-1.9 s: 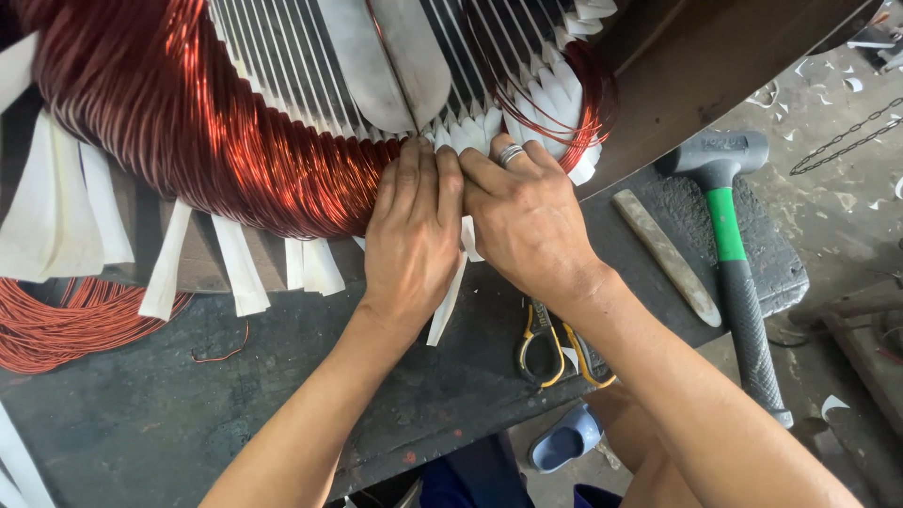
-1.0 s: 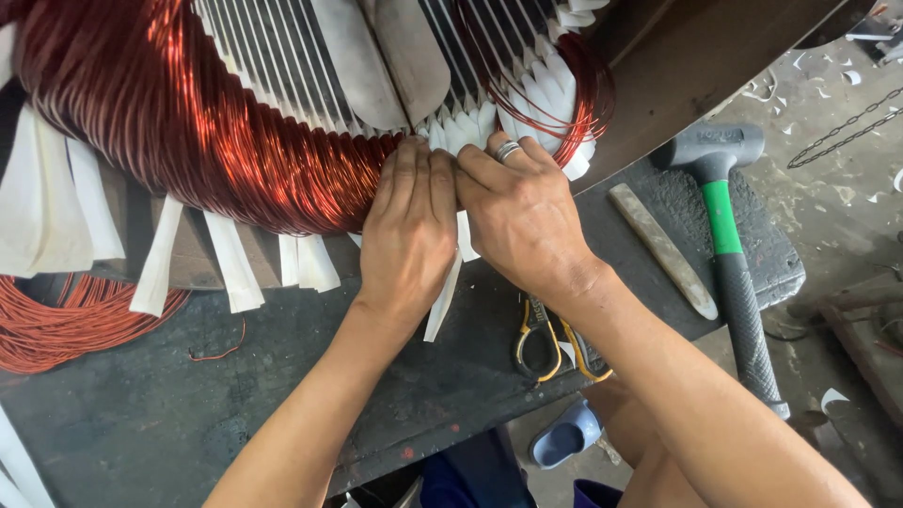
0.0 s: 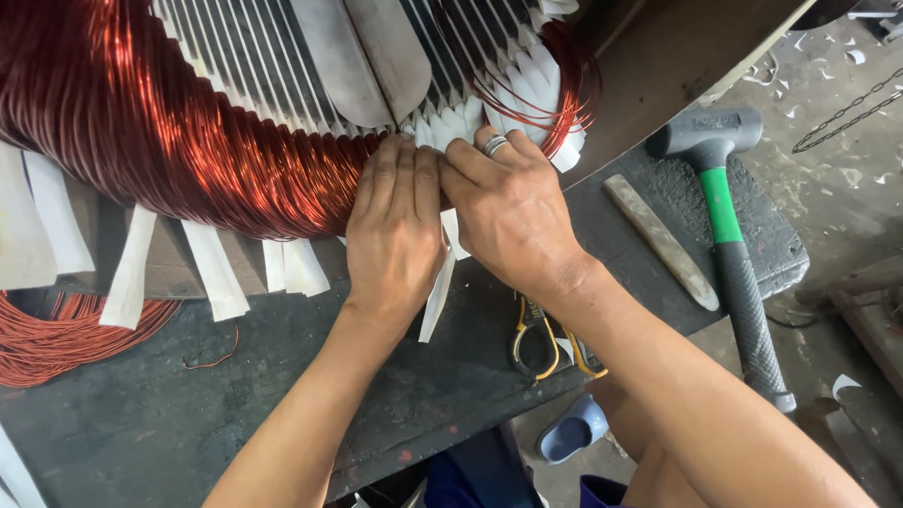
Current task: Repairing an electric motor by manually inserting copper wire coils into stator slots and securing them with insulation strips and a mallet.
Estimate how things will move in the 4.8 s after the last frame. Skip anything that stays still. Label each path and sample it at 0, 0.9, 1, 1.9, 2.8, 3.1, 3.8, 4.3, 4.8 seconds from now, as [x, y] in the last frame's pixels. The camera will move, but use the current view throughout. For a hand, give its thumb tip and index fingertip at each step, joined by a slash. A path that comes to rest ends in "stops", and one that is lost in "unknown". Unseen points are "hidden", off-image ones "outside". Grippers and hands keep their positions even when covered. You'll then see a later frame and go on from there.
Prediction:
partly inserted copper wire coil: [562, 123] [561, 125] [559, 125] [495, 164] [474, 167] [465, 170] stops
left hand: [422, 188]/[425, 152] [419, 192]/[425, 153] [417, 192]/[425, 151] [429, 173]/[432, 168] [429, 181]/[425, 166] [427, 182]/[423, 162] [435, 181]/[428, 161] [426, 179]/[426, 151] [426, 179]/[426, 150]
right hand: [455, 169]/[447, 177] [459, 173]/[446, 180] [459, 175]/[446, 181] [461, 117]/[451, 62] [447, 121]/[455, 116] [435, 142]/[438, 132] [455, 137]/[458, 120] [458, 134]/[463, 138] [462, 128]/[466, 128]

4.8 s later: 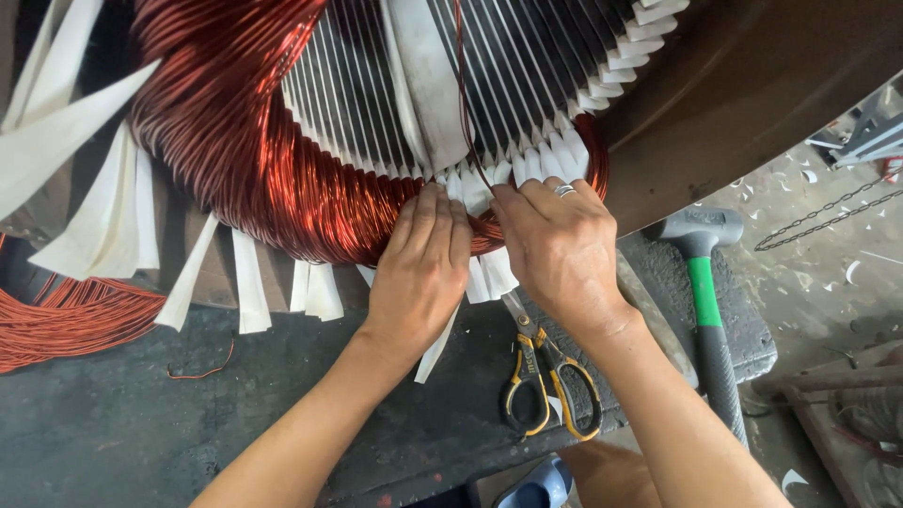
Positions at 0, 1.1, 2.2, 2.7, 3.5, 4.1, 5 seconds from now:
pair of wide white guide papers: [426, 82] [415, 175] [588, 300] [574, 296] stops
narrow folded white insulation strip: [435, 349] [435, 349] [435, 349] [524, 336] [462, 193] [454, 202] [455, 199]
partly inserted copper wire coil: [494, 229] [498, 226] [539, 227] [525, 233] [526, 233] [512, 231] [589, 201]
left hand: [451, 233]/[456, 207] [456, 242]/[456, 222] [447, 234]/[456, 216] [450, 234]/[451, 212] [461, 243]/[458, 226] [449, 232]/[453, 218] [450, 230]/[451, 215]
right hand: [500, 197]/[501, 197] [430, 83]/[451, 90] [566, 332]/[581, 304] [520, 365]/[510, 355] [439, 175]/[462, 191] [451, 173]/[458, 192] [455, 185]/[459, 190]

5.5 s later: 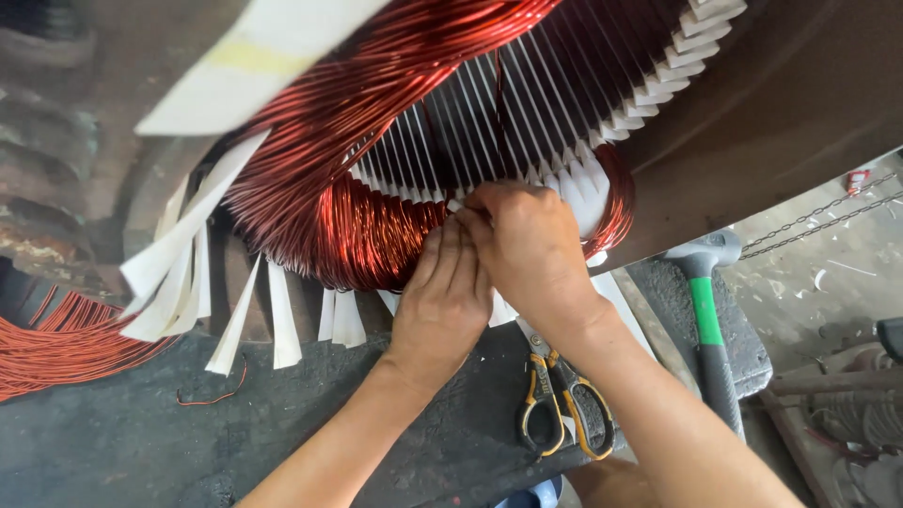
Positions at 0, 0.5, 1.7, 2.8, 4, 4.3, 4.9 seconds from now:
narrow folded white insulation strip: [457, 206] [459, 207] [471, 214] [448, 209] [444, 199] [441, 194] [446, 191]
partly inserted copper wire coil: [611, 233] [614, 231] [546, 261] [603, 237] [593, 247] [591, 249] [583, 232]
left hand: [477, 262]/[477, 242] [476, 261]/[479, 244] [474, 264]/[476, 237] [467, 266]/[475, 245] [472, 273]/[477, 252] [464, 267]/[471, 252] [455, 259]/[464, 241]
right hand: [467, 213]/[471, 210] [464, 212]/[465, 209] [472, 203]/[466, 216] [461, 212]/[460, 208] [451, 199]/[448, 188] [449, 198]/[444, 189] [451, 197]/[455, 198]

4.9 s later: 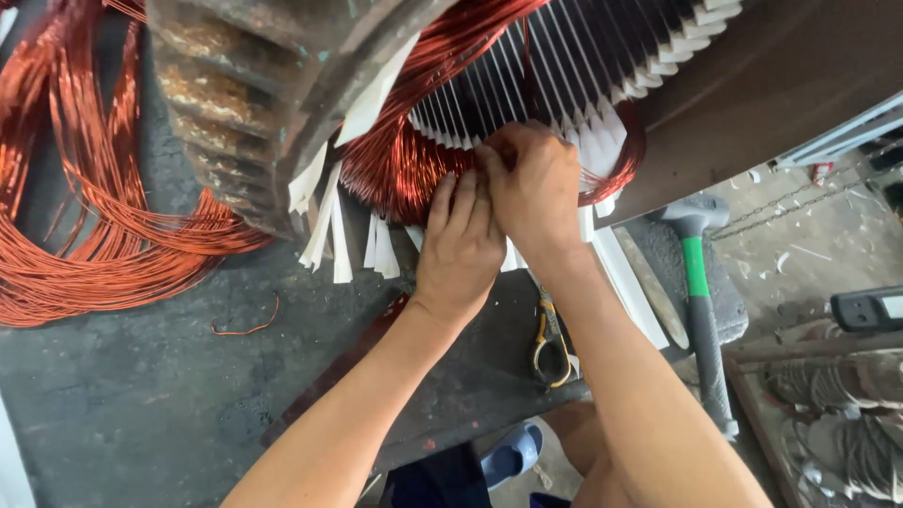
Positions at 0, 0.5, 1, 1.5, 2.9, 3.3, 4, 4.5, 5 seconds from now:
rubber mallet with green and black handle: [697, 292] [697, 292] [697, 292] [697, 292] [697, 292] [718, 297] [771, 367] [617, 209] [630, 200]
flat dark brown tamping blade: [339, 367] [339, 367] [339, 367] [339, 367] [381, 356] [408, 324] [540, 213] [532, 222] [515, 178]
narrow folded white insulation strip: [477, 144] [477, 149] [483, 152] [487, 150] [494, 169] stops
partly inserted copper wire coil: [610, 183] [615, 199] [619, 203] [553, 196] stops
left hand: [486, 207]/[497, 190] [485, 216]/[495, 199] [470, 247]/[477, 230] [472, 221]/[477, 214] [387, 400]/[334, 372] [413, 352]/[386, 378] [534, 231]/[537, 208] [512, 199]/[563, 212] [523, 179]/[538, 218]
right hand: [483, 149]/[486, 150] [479, 153]/[481, 153] [486, 166]/[491, 165] [493, 170]/[499, 177] [721, 287]/[714, 284] [707, 291]/[719, 304] [739, 359]/[797, 256] [583, 195]/[592, 107] [596, 181]/[614, 95]

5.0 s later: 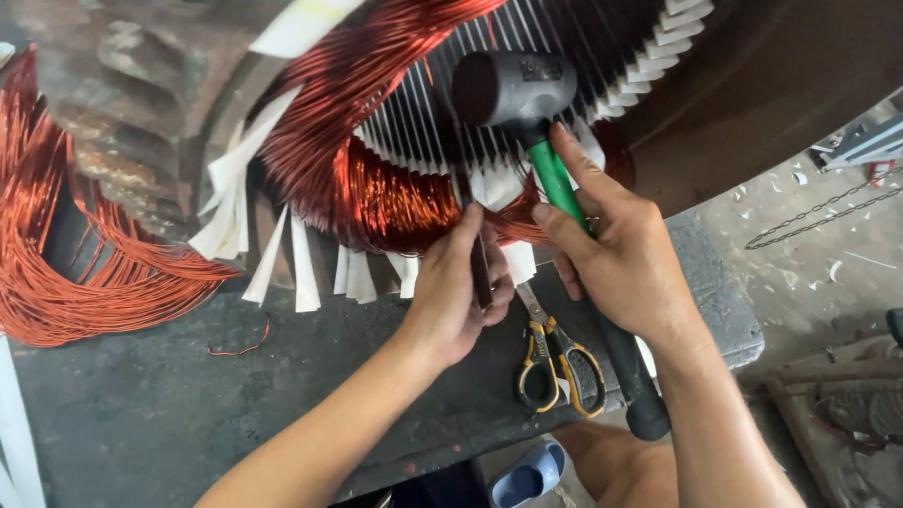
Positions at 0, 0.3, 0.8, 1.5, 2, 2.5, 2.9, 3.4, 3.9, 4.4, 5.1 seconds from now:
rubber mallet with green and black handle: [576, 230] [552, 238] [557, 239] [555, 233] [577, 243] [560, 253] [574, 253] [565, 247] [556, 248] [534, 256] [558, 238]
left hand: [477, 208]/[494, 246] [484, 219]/[496, 251] [484, 222]/[496, 255] [484, 222]/[493, 251] [475, 217]/[476, 267] [481, 220]/[490, 256] [482, 221]/[492, 253] [491, 227]/[502, 252] [476, 225]/[485, 279] [473, 221]/[480, 267] [476, 215]/[485, 274]
right hand: [538, 212]/[554, 125] [518, 223]/[527, 141] [521, 224]/[533, 140] [526, 220]/[553, 135] [542, 218]/[556, 131] [521, 238]/[529, 159] [537, 232]/[552, 148] [531, 233]/[558, 150] [521, 232]/[536, 151] [503, 244]/[501, 170] [520, 216]/[519, 135]

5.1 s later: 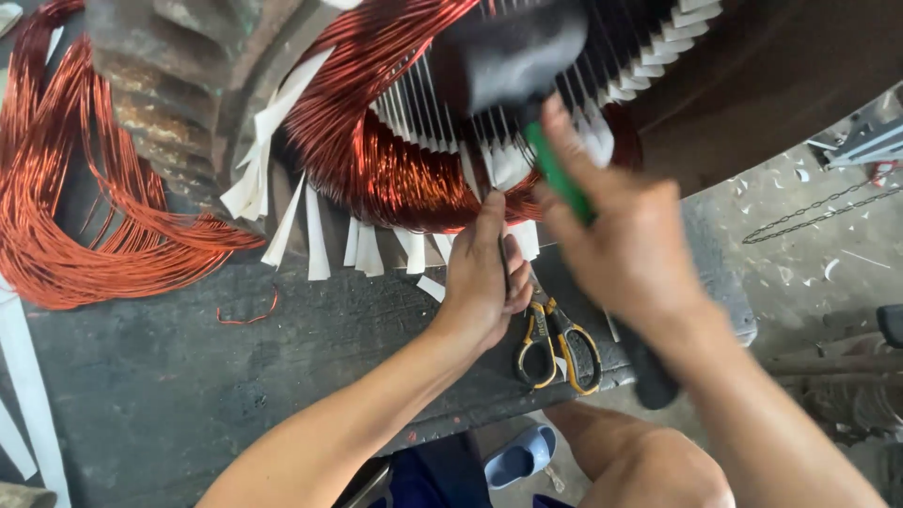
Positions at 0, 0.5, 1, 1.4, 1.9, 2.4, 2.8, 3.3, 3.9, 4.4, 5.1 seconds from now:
rubber mallet with green and black handle: [586, 216] [577, 234] [583, 230] [582, 226] [568, 228] [571, 215] [569, 216] [589, 212] [632, 218] [599, 227] [581, 241]
right hand: [546, 194]/[553, 109] [547, 220]/[542, 142] [541, 212]/[539, 132] [562, 205]/[567, 133] [525, 211]/[531, 132] [526, 200]/[513, 126] [528, 203]/[519, 131] [544, 194]/[538, 112] [585, 190]/[604, 103] [557, 209]/[571, 127] [538, 220]/[543, 136]

